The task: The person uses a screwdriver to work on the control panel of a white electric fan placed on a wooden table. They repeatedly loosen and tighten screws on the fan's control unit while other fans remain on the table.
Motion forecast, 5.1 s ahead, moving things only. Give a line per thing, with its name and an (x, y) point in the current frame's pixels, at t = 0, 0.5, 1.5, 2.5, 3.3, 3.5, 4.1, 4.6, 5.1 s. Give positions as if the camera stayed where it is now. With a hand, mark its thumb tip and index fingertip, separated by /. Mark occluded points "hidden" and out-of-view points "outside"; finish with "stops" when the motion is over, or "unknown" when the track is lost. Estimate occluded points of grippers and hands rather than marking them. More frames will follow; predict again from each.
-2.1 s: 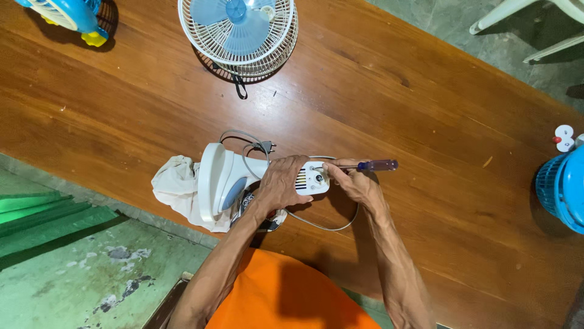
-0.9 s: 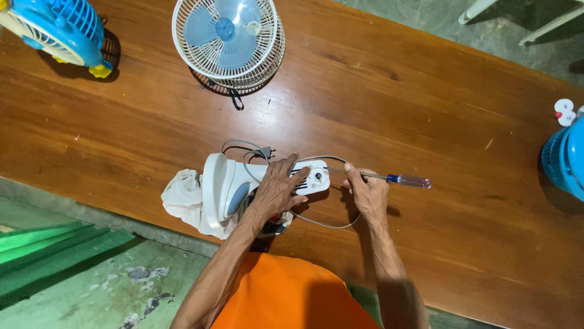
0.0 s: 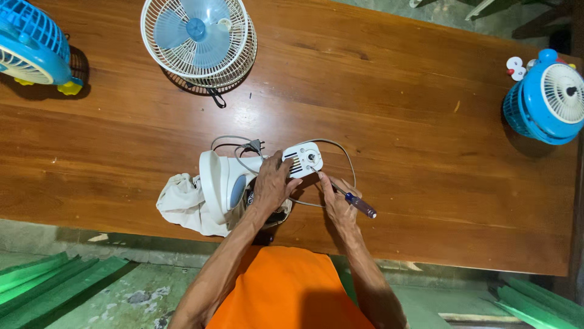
purple-handled screwdriver: (347, 196) (340, 200) (348, 188) (342, 182) (339, 183) (346, 175) (338, 185) (340, 176) (348, 180)
right hand: (321, 178)/(325, 179) (318, 178)/(321, 181) (321, 176)/(322, 180) (316, 175)/(316, 171) (315, 171)/(315, 170) (321, 175)/(324, 169) (320, 177)/(317, 175) (317, 171)/(317, 170) (345, 180)/(333, 166)

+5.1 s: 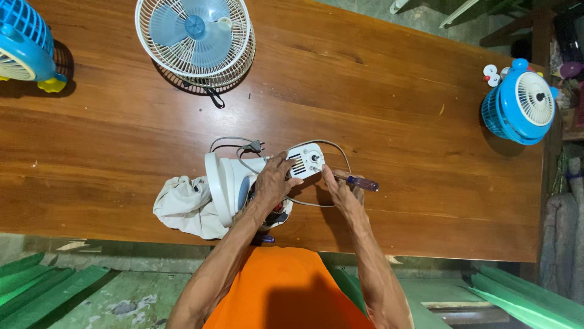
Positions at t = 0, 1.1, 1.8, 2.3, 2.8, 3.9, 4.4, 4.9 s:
purple-handled screwdriver: (348, 180) (340, 167) (348, 172) (342, 170) stops
right hand: (345, 179)/(333, 166) (318, 167)/(318, 168) (326, 173)/(327, 173) (321, 168)/(323, 175) (318, 171)/(319, 169) (318, 168)/(320, 173) (324, 172)/(324, 174) (323, 171)/(321, 175)

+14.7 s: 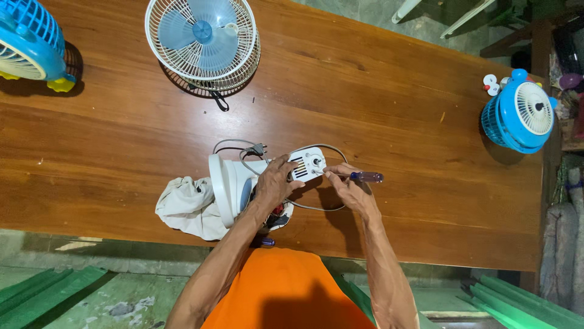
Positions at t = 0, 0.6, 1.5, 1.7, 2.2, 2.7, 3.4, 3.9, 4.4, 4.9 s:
purple-handled screwdriver: (350, 175) (357, 174) (365, 191) (367, 195) (358, 182) (315, 140) (326, 120) (336, 125) (373, 158) (363, 169)
small dark screw: hidden (315, 171) (317, 188) (321, 193) (310, 186) (232, 147) (250, 103) stops
left hand: (301, 187)/(295, 164) (301, 187)/(295, 163) (318, 191)/(317, 184) (322, 196)/(319, 192) (307, 189)/(305, 184) (223, 147)/(222, 146) (245, 101)/(248, 104) (248, 99)/(248, 104) (246, 116)/(238, 115) (309, 186)/(297, 149)
right hand: (328, 174)/(326, 171) (333, 172)/(331, 170) (349, 188)/(341, 186) (351, 192)/(343, 190) (340, 180)/(332, 180) (293, 140)/(286, 141) (303, 113)/(299, 116) (314, 118)/(310, 120) (350, 149)/(346, 149) (338, 159)/(336, 159)

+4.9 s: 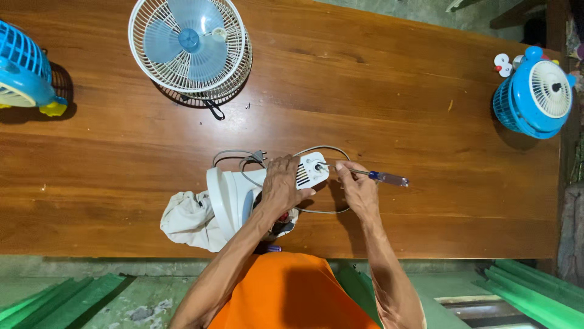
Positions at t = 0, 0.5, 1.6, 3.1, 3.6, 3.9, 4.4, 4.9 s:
purple-handled screwdriver: (367, 174) (346, 169) (346, 159) (342, 157) (345, 161) stops
right hand: (340, 165)/(338, 164) (323, 164)/(324, 161) (326, 160)/(328, 156) (322, 159)/(323, 157) (324, 163)/(320, 157) (326, 157)/(325, 154) (322, 157)/(323, 155) (325, 162)/(321, 158)

